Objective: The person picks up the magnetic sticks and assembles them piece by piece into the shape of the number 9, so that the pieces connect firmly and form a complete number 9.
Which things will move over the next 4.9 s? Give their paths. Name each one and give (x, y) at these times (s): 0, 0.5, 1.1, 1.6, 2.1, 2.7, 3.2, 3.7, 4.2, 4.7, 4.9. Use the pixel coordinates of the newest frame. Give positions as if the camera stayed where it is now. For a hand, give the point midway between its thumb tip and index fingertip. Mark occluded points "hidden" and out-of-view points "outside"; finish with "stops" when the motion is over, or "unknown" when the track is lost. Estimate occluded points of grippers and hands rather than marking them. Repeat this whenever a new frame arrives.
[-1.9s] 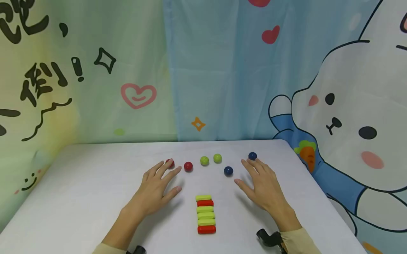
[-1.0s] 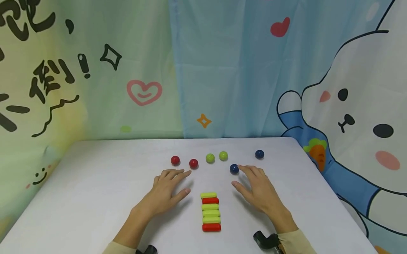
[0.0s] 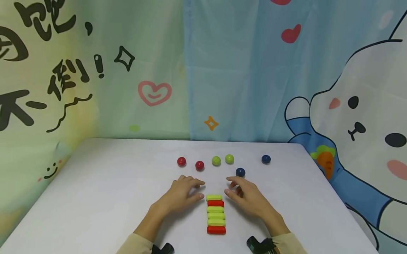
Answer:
yellow-green magnetic stick: (214, 198) (214, 198) (215, 195) (213, 193) (214, 190) (212, 186) (212, 182) stops
left hand: (209, 188) (213, 193) (215, 192) (214, 190) (215, 188) (214, 184) (214, 182) (213, 179) stops
right hand: (230, 184) (225, 189) (223, 190) (221, 190) (221, 189) (220, 186) (220, 182) (219, 179) (219, 178) (221, 175) (224, 170)

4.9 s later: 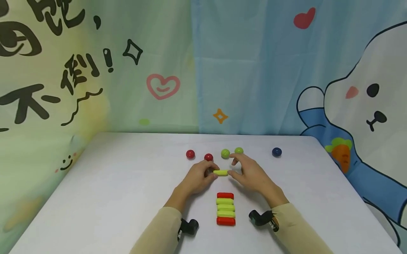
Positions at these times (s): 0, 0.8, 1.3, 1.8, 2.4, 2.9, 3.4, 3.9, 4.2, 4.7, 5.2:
blue magnetic ball: (250, 165) (250, 165) (250, 165) (251, 166) (249, 166) (242, 168) (235, 172) stops
right hand: (233, 163) (245, 161) (248, 160) (251, 162) (250, 165) (245, 167) (238, 172) stops

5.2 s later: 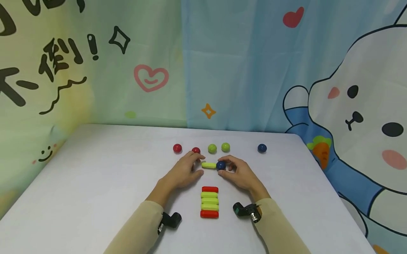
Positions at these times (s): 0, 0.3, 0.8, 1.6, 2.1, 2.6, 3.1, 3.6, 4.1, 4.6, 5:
red magnetic ball: (196, 151) (196, 151) (196, 151) (196, 151) (197, 152) (197, 152) (197, 156) (197, 162) stops
left hand: (209, 164) (205, 164) (204, 157) (203, 152) (204, 153) (204, 153) (205, 157) (204, 162) stops

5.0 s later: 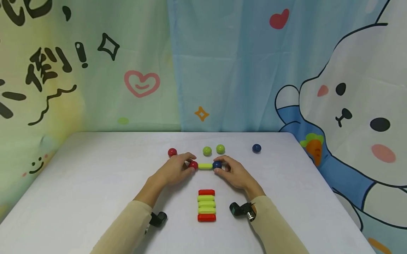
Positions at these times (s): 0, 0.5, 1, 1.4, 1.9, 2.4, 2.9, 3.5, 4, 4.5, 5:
left hand: (200, 163) (201, 162) (205, 166) (208, 170) (209, 174) (209, 175) (213, 181) (213, 187) (216, 188) (214, 184) (212, 183)

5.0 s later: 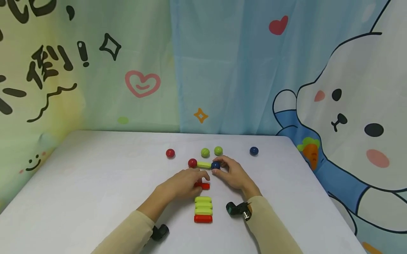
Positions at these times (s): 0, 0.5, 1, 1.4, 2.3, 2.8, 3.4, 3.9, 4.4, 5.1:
red magnetic stick: (203, 186) (203, 182) (197, 175) (191, 173) (189, 170) (191, 175) stops
left hand: (210, 184) (210, 181) (203, 175) (196, 174) (192, 171) (198, 176) (201, 176) (200, 176) (197, 173) (190, 160)

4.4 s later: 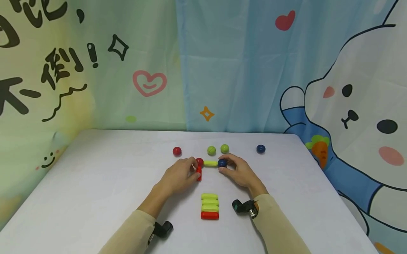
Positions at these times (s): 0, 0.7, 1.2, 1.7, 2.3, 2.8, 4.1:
left hand: (203, 171) (196, 158) (188, 152) (187, 151) (187, 149) (187, 150) (185, 153)
right hand: (224, 163) (224, 163) (223, 163) (223, 162) (224, 163) (224, 163) (215, 160)

